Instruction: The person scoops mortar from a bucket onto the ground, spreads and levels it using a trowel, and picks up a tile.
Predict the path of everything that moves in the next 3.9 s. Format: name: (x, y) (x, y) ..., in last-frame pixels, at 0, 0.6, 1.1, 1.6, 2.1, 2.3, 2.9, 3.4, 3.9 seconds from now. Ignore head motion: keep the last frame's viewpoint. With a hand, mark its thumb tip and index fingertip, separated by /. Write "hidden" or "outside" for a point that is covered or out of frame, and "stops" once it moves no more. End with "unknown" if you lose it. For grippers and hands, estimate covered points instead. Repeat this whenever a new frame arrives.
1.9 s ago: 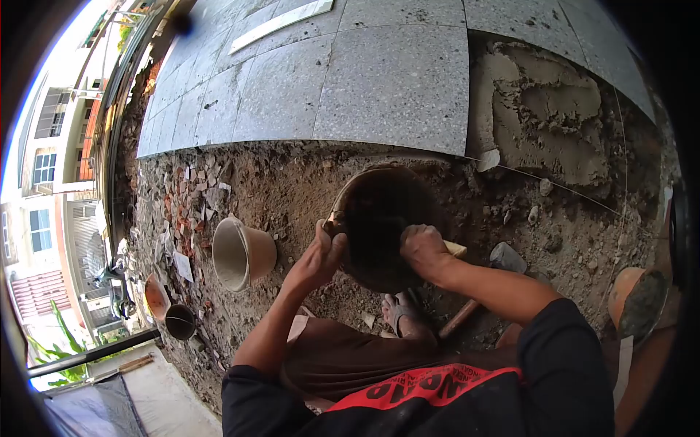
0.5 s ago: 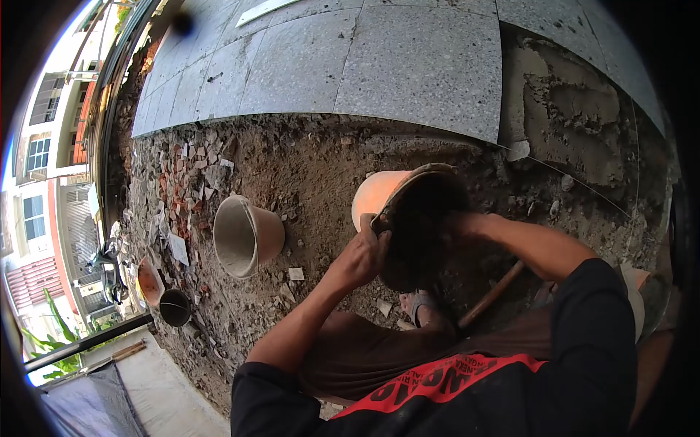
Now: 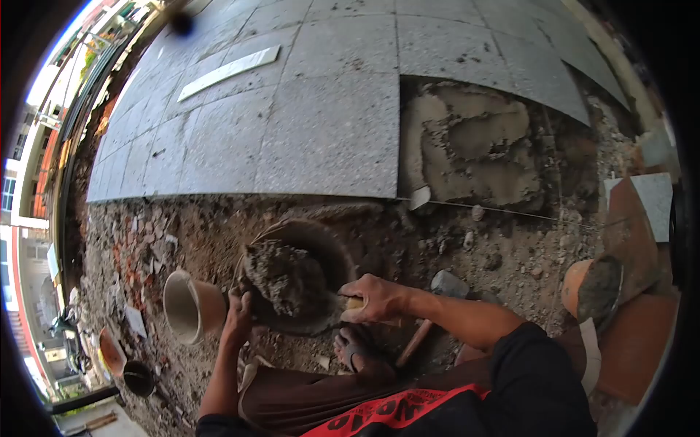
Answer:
trowel with wooden handle: (312, 293) (584, 110) (553, 198) (520, 113) (530, 162) (482, 170) (450, 233) (366, 271) (385, 263)
orange mortar bucket with dark inside: (297, 273) (304, 270) (306, 268) (310, 275) (322, 259) (320, 258) (310, 269) (321, 268) (317, 255)
left hand: (249, 292)/(245, 288) (254, 283)/(240, 279) (258, 280)/(245, 270) (265, 292)/(254, 278) (272, 252)/(263, 250) (267, 252)/(262, 249) (268, 273)/(267, 273) (291, 251)/(282, 255) (274, 244)/(273, 251)
right hand: (346, 316)/(353, 306) (582, 157)/(585, 149) (558, 230)/(558, 225) (522, 125)/(523, 131) (528, 174)/(524, 181) (486, 189)/(491, 188) (481, 256)/(487, 244) (393, 267)/(385, 263) (440, 260)/(425, 248)

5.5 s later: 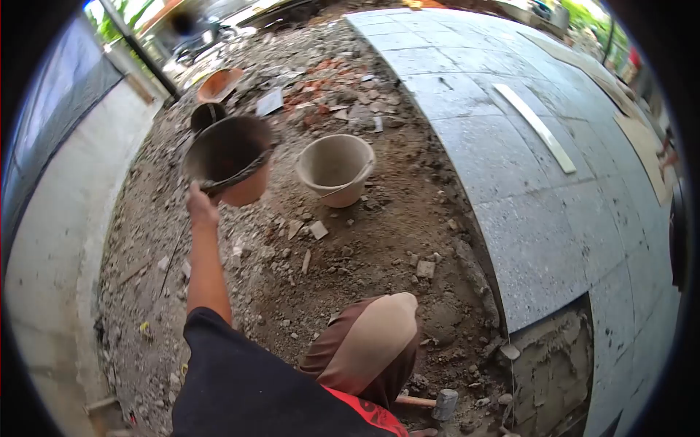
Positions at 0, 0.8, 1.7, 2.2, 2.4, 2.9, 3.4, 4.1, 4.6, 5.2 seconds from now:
trowel with wooden handle: hidden outside outside outside outside outside (581, 343) (580, 333) (560, 337) (590, 320)
orange mortar bucket with dark inside: (230, 161) hidden hidden hidden hidden (280, 240) stops
left hand: (196, 178)/(204, 175) (518, 257)/(514, 249) (553, 282)/(554, 267) (552, 273)/(555, 256) (544, 256)/(549, 237) (493, 312)/(508, 292) (377, 309)/(384, 278) (380, 330)/(384, 305) (356, 339)/(368, 317) (403, 339)/(407, 320)

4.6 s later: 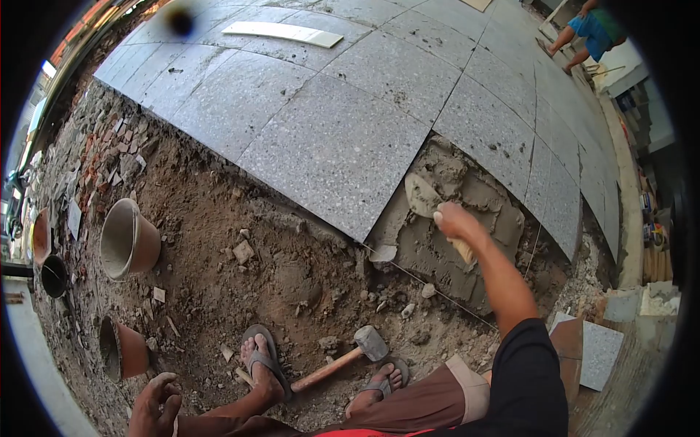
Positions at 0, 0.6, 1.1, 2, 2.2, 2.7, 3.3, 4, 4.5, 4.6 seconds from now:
trowel with wooden handle: (428, 201) (455, 157) (424, 205) (544, 404) outside (498, 431) (521, 433) (537, 237) (504, 237) (497, 237)
left hand: (177, 400)/(169, 378) (185, 386)/(180, 366) (198, 369)/(189, 342) (259, 292)/(267, 278) (284, 290)/(290, 279) (292, 287)/(304, 269) (289, 271)/(300, 250) (184, 358)/(179, 330) unknown
right hand: (436, 215)/(443, 220) (467, 174)/(469, 175) (432, 222)/(437, 232) (539, 427)/(541, 429) outside (498, 429)/(494, 433) outside (536, 248)/(540, 245) unknown

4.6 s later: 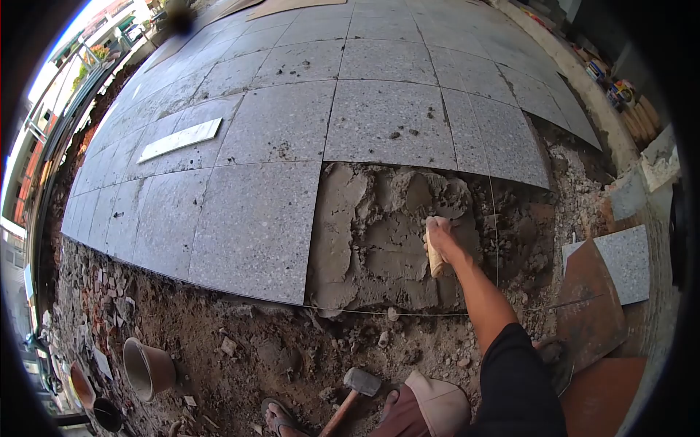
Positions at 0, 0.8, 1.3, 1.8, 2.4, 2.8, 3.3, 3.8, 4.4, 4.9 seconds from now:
trowel with wooden handle: (431, 229) (377, 187) (371, 205) (351, 265) (416, 274) (348, 186) (403, 179) (433, 191) (462, 205) (538, 358)
left hand: outside/(182, 427) outside outside/(180, 428) outside/(179, 414) outside/(200, 421) outside/(199, 435) outside/(197, 431) unknown
right hand: (429, 218)/(426, 227) (371, 178)/(376, 189) (361, 197)/(368, 203) (373, 280)/(377, 278) (440, 273)/(447, 271) (364, 201)/(366, 202) (421, 176)/(431, 186) unknown

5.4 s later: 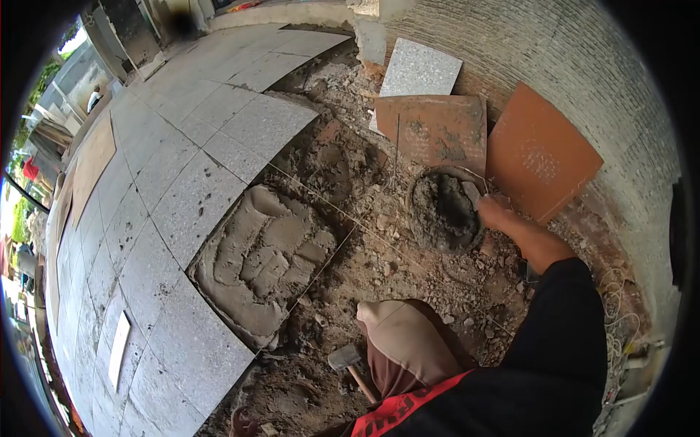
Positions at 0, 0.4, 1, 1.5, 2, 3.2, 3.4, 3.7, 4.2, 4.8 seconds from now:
trowel with wooden handle: (472, 197) (469, 223) (454, 202) (322, 220) (468, 236) (449, 200) (429, 204) (334, 228) (292, 224) (274, 318)
left hand: (255, 422)/(240, 407) (248, 406)/(233, 387) (248, 407)/(234, 390) (243, 414)/(233, 399) (246, 400)/(237, 386) (244, 402)/(230, 384) (242, 408)/(227, 391) (243, 429)/(230, 417) outside outside
right hand: (490, 217)/(488, 208) (465, 224)/(468, 226) (462, 224)/(464, 221) (350, 242)/(350, 231) (485, 245)/(488, 237) (457, 226)/(458, 225) (440, 232)/(440, 229) (368, 250)/(365, 237) (324, 241)/(322, 230) (287, 324)/(294, 323)

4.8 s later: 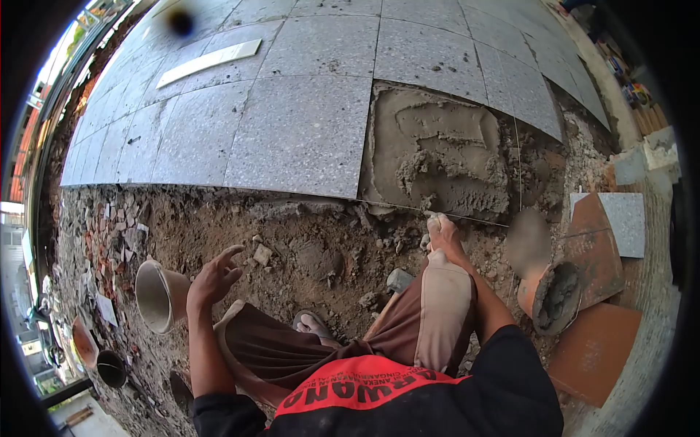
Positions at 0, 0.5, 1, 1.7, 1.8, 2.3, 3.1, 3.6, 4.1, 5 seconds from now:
trowel with wooden handle: (428, 204) (433, 169) (511, 192) (426, 190) (429, 182) (440, 130) (478, 154) (418, 183) (487, 205) (573, 260)
left hand: (240, 273)/(240, 248) (238, 277)/(238, 255) (238, 275)/(238, 252) (236, 274)/(234, 243) (236, 273)/(233, 241) (233, 277)/(227, 243) (244, 268)/(241, 236) (255, 259)/(251, 221) (264, 253)/(261, 215) (318, 224)/(325, 205)
right hand: (433, 221)/(434, 226) (447, 199)/(452, 188) (508, 209)/(504, 211) (456, 210)/(450, 193) (460, 201)/(452, 185) (442, 151)/(445, 149) (479, 158)/(479, 160) (432, 199)/(430, 189) (519, 217)/(511, 207) (564, 297)/(572, 285)

